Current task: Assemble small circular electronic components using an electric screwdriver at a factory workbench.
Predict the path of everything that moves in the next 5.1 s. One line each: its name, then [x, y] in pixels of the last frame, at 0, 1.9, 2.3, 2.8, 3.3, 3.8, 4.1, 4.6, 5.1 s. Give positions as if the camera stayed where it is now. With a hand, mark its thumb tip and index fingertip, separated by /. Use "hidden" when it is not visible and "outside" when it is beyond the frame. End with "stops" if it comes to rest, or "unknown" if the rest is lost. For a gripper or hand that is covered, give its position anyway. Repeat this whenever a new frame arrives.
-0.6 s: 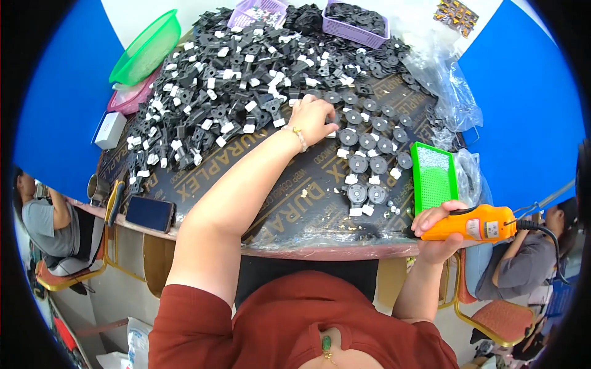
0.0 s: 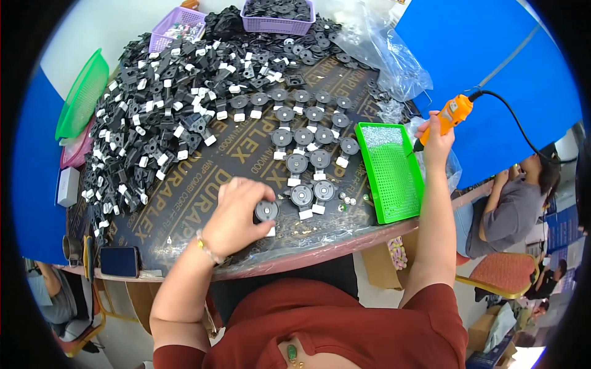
orange electric screwdriver: [447, 118] [340, 173] [330, 175] [333, 174] [442, 115] [442, 121] [460, 130] [322, 167] [319, 182]
round black component with white tab: [266, 211] [280, 216] stops
left hand: [269, 223]/[269, 201] [284, 230]/[278, 206] [285, 231]/[277, 207] [285, 230]/[277, 207] [283, 231]/[276, 208] [282, 231]/[276, 208] [284, 232]/[276, 206] [287, 232]/[279, 207] [289, 230]/[279, 206]
right hand: [433, 114]/[432, 113] [321, 199]/[300, 161] [299, 203]/[292, 172] [297, 205]/[292, 168] [427, 110]/[429, 109] [429, 114]/[431, 114] [449, 125]/[439, 113] [295, 202]/[278, 164] [275, 215]/[277, 178]

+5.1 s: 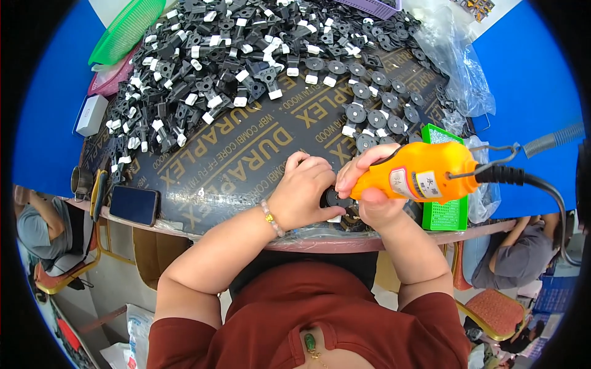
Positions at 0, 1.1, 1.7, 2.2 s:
orange electric screwdriver: [413, 174] [500, 147] [514, 183] [434, 191]
right hand: [363, 196]/[364, 156] [491, 139]/[492, 138] [516, 187]/[502, 152] [403, 220]/[385, 168]

